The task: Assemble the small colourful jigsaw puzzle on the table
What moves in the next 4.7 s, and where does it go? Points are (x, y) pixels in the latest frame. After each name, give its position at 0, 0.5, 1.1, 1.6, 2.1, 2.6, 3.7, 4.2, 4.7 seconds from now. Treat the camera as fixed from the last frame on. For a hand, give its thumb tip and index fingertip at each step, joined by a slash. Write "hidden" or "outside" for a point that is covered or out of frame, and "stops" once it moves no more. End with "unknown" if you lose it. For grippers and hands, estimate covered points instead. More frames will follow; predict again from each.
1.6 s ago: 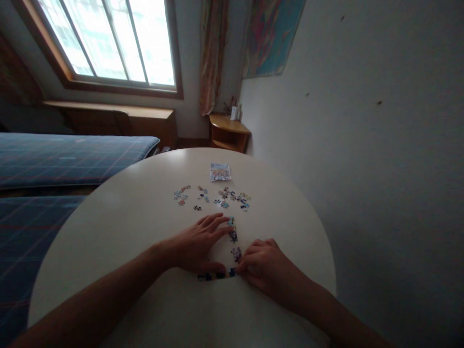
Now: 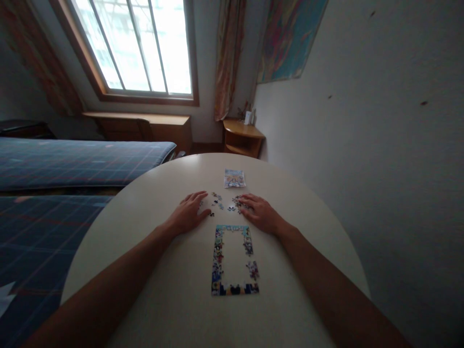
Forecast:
left hand: (209, 210)/(208, 195) (201, 204)/(201, 197) (195, 204)/(194, 202) (189, 203)/(192, 200) (190, 205)/(190, 205) (189, 204)/(187, 203) (202, 203)/(204, 192) (201, 201)/(203, 193) (206, 202)/(206, 190)
right hand: (241, 211)/(237, 200) (247, 207)/(240, 204) stops

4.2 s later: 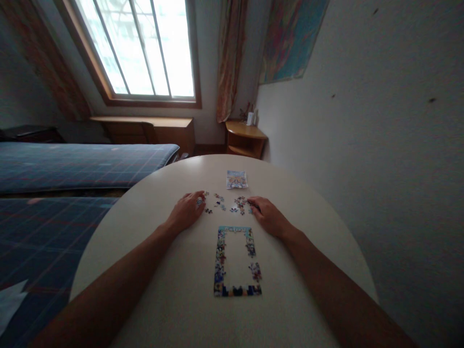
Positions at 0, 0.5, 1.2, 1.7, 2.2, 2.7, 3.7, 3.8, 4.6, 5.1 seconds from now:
left hand: (203, 202)/(205, 194) (208, 203)/(208, 191) (217, 214)/(224, 207) (218, 215)/(225, 204) (206, 204)/(207, 204) (191, 209)/(190, 209) stops
right hand: (252, 208)/(245, 200) (251, 207)/(245, 201) (245, 209)/(238, 204) (246, 209)/(236, 202) (259, 216)/(255, 209) (261, 217)/(258, 214) (264, 211)/(257, 208) (264, 210)/(257, 208) (271, 209)/(266, 210) (269, 211)/(266, 210)

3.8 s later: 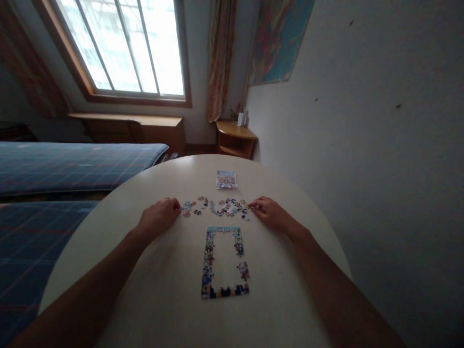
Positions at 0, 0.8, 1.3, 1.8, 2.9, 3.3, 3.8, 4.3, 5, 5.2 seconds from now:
left hand: (177, 209)/(177, 211) (175, 209)/(175, 211) (176, 209)/(176, 210) (184, 211)/(181, 210) (188, 211)/(183, 209) (189, 211)/(185, 209) (211, 259)/(219, 225) (235, 294)/(240, 232) (240, 296)/(241, 233) (242, 297)/(241, 233)
right hand: (253, 209)/(247, 208) (260, 208)/(255, 209) (258, 210)/(255, 209) (250, 209)/(247, 207) (239, 211)/(238, 208) (237, 211)/(238, 208) (237, 210)/(238, 207) (249, 267)/(247, 261) (249, 277)/(247, 271) (249, 271)/(250, 272)

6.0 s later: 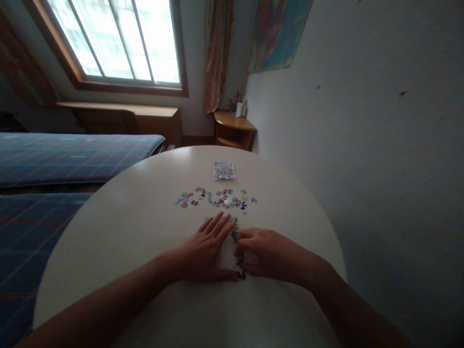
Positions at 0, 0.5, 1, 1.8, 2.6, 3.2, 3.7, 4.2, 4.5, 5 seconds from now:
left hand: (238, 281)/(236, 225) (238, 280)/(236, 226) (239, 281)/(236, 225) (238, 280)/(237, 225) (192, 204)/(191, 189) (180, 204)/(177, 202) (181, 205)/(180, 202) (178, 204)/(178, 202) (181, 203)/(181, 201) (188, 203)/(189, 200)
right hand: (247, 267)/(241, 263) (247, 266)/(246, 268) (250, 270)/(248, 272) (244, 277)/(243, 276) (248, 203)/(248, 200) (234, 206)/(233, 202) (230, 208)/(228, 207) (234, 207)/(233, 204) (234, 204)/(232, 204) (233, 202)/(230, 203)

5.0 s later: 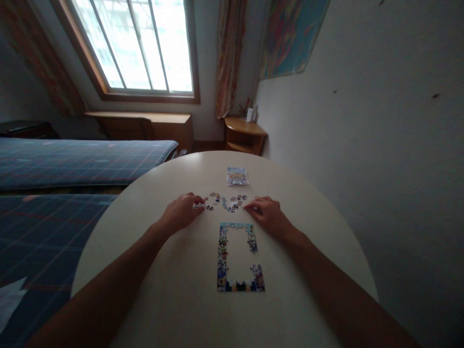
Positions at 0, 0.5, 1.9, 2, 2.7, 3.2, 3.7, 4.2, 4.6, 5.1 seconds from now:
left hand: (203, 207)/(203, 205) (191, 202)/(192, 202) (201, 203)/(203, 200) (211, 208)/(216, 199) (221, 218)/(229, 212) (222, 215)/(228, 202) (220, 213)/(223, 203) (208, 205)/(205, 193) (195, 199)/(195, 198) (192, 198)/(194, 200)
right hand: (248, 209)/(244, 209) (249, 209)/(245, 207) (259, 205)/(254, 201) (263, 203)/(259, 199) (272, 206)/(269, 203) (273, 204)/(268, 201) (273, 207)/(270, 206) (273, 203)/(264, 201) (268, 204)/(264, 202) (274, 206)/(270, 205)

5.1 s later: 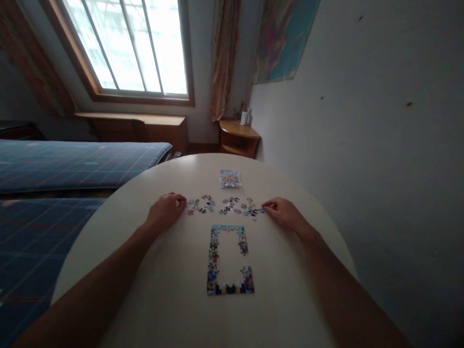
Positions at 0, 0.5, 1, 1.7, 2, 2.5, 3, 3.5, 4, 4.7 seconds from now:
blue jigsaw piece: (262, 211) (261, 210) (260, 215) (233, 272) (231, 282) (230, 283) (230, 283) hidden hidden hidden
left hand: (184, 201)/(186, 202) (184, 203)/(185, 203) (203, 213)/(202, 204) (224, 291)/(230, 227) unknown
right hand: (265, 207)/(262, 207) (264, 210)/(262, 208) (261, 217)/(262, 214) (234, 270)/(231, 272) (232, 278)/(230, 280) (229, 282)/(231, 282) (228, 284)/(232, 272) (260, 215)/(257, 216) (256, 222)/(250, 217) (257, 225)/(251, 219)

